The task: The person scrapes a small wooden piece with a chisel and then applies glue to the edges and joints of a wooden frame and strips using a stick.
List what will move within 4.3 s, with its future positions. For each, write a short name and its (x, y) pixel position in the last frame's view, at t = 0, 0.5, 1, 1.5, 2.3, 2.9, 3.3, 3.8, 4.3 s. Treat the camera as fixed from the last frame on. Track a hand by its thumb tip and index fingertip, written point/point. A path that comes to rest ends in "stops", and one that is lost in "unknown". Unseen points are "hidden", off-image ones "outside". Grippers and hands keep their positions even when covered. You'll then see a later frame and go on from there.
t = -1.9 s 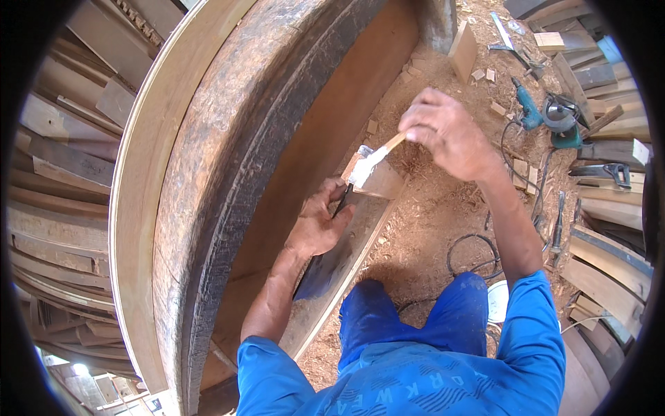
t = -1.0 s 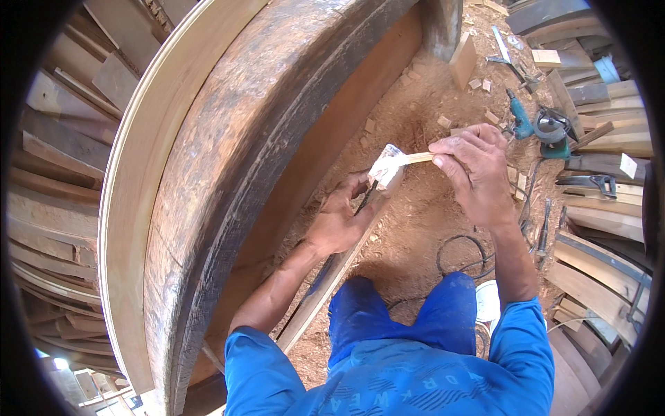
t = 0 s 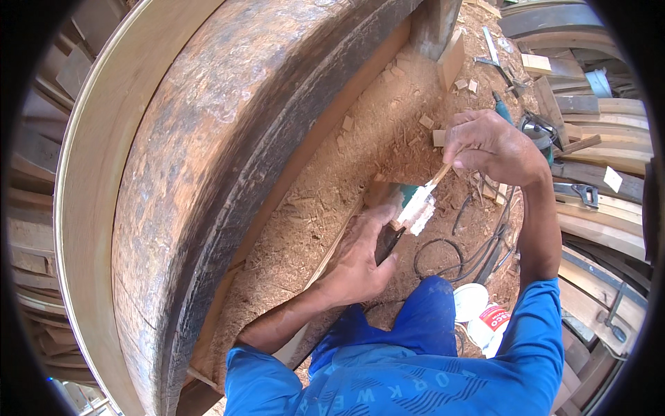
wooden glue stick: (434, 181) (438, 178) (442, 172) (449, 175) (439, 198) (441, 186) (414, 203) (419, 173) (446, 196)
right hand: (455, 162)/(451, 159) (462, 163)/(458, 159) (466, 158)/(463, 152) (474, 171)/(471, 167) (463, 189)/(459, 181) (470, 172)/(465, 166) (445, 187)/(439, 182) (446, 165)/(438, 158) (468, 176)/(463, 171)

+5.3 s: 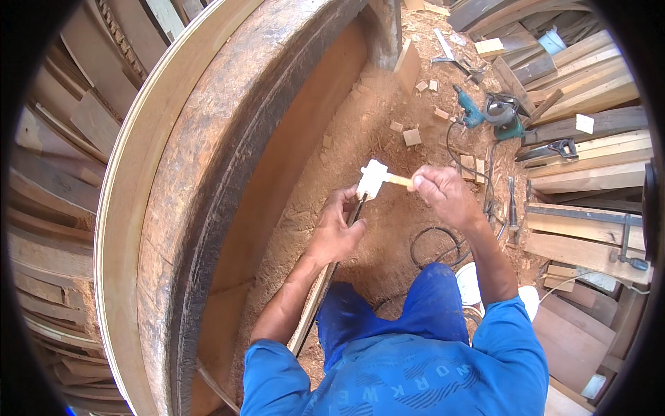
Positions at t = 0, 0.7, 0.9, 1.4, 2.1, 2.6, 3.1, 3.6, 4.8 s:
wooden glue stick: (398, 180) (396, 190) (400, 171) (387, 208) (388, 198) (392, 202) (393, 206) (380, 200) (397, 197)
wooden frame with dark glass pane: (312, 304) (316, 303) (316, 301) (316, 302) (307, 312) (305, 319) (304, 318) (306, 317) (309, 316)
right hand: (418, 182)/(417, 190) (418, 190)/(416, 198) (422, 175)/(420, 178) (414, 205)/(413, 210) (409, 208)/(410, 202) (409, 215)/(413, 210) (415, 221)/(417, 218) (403, 212)/(404, 209) (415, 205)/(410, 202)

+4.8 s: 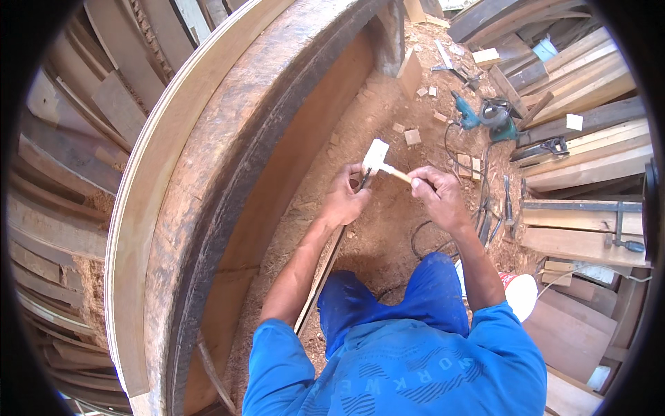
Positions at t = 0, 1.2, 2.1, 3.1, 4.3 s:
wooden glue stick: (400, 175) (399, 137) (391, 145) (511, 232) (520, 288)
wooden frame with dark glass pane: (315, 291) (328, 293) (328, 294) (313, 307) (318, 295)
right hand: (416, 181)/(411, 179) (408, 116)/(406, 116) (399, 131)/(400, 133) (528, 248)/(527, 240) (521, 297)/(521, 292)

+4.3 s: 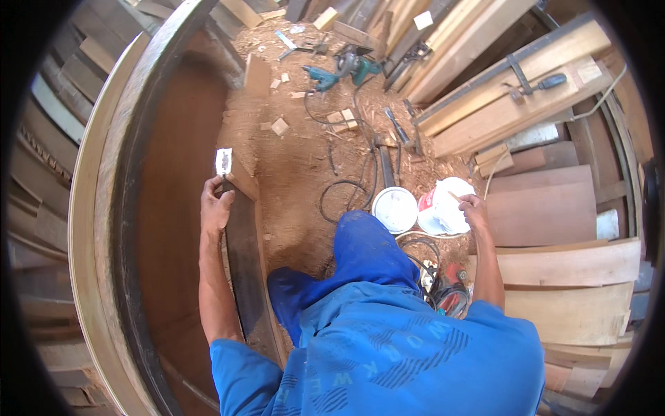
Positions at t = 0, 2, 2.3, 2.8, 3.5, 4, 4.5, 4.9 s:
wooden glue stick: (456, 198) (252, 150) (247, 151) (250, 164) (227, 136) (228, 157) (245, 177) (213, 218)
wooden frame with dark glass pane: (249, 296) (254, 302) (254, 301) (252, 299) (253, 301) (257, 303) (237, 312) (242, 349)
left hand: (232, 192)/(224, 177) (244, 186)/(235, 173) (244, 186)/(237, 174) (244, 187)/(236, 174) (244, 185)/(234, 173) (246, 184)/(236, 172) (218, 242)/(199, 228) (210, 319)/(195, 314)
right hand: (461, 206)/(460, 201) (268, 153)/(268, 161) (261, 146)/(267, 151) (266, 159)/(271, 160) (238, 119)/(246, 119) (227, 132)/(235, 127) (260, 175)/(263, 183) (234, 215)/(242, 219)

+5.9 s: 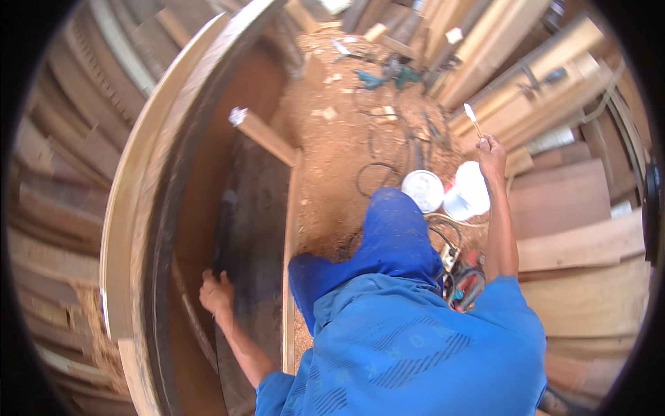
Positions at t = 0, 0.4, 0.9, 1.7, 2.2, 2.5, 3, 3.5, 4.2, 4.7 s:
wooden glue stick: (475, 123) (479, 188) (456, 191) (475, 206) (413, 147) (310, 140) (255, 235) (219, 336) (224, 413) outside
wooden frame with dark glass pane: (253, 283) (246, 271) (239, 270) (243, 280) (242, 293) (250, 300) (250, 312) (254, 339) (250, 347) (251, 351)
left hand: (223, 274)/(209, 272) (214, 274)/(197, 270) (207, 275)/(187, 269) (213, 271)/(195, 269) (215, 288)/(199, 287) (229, 280)/(218, 281) (233, 280)/(226, 280) (236, 329)/(223, 334) (236, 326)/(218, 327) (234, 329)/(214, 329)
right hand: (482, 139)/(479, 137) (485, 189)/(484, 189) (463, 193)/(463, 193) (480, 211)/(478, 209) (430, 156)/(425, 153) (335, 139)/(328, 138) (268, 226)/(263, 228) (228, 325)/(224, 327) (223, 407)/(221, 407) (229, 415)/(227, 413)

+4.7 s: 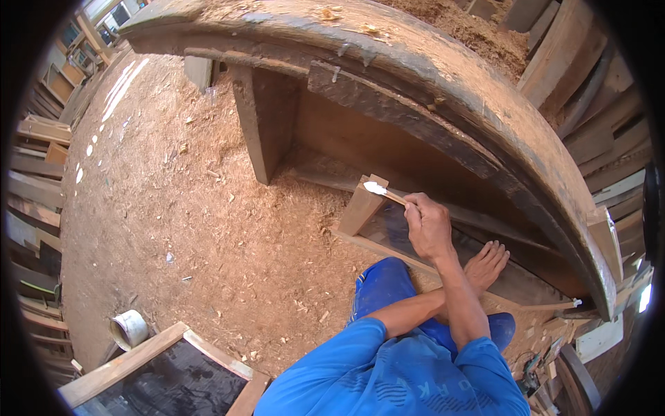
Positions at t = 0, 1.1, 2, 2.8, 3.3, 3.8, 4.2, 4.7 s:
wooden glue stick: (393, 197) (406, 205) (393, 195) (385, 199) (381, 197) (407, 197) (395, 191) (388, 200)
left hand: (496, 268)/(505, 248) (333, 175)/(346, 172) (339, 178)/(350, 176) stops
right hand: (411, 205)/(409, 199) (426, 211)/(422, 209) (414, 207)/(411, 202) (403, 214)/(401, 207) (395, 214)/(395, 208) (427, 206)/(422, 205) (417, 200)/(412, 198) (411, 207)/(407, 206)

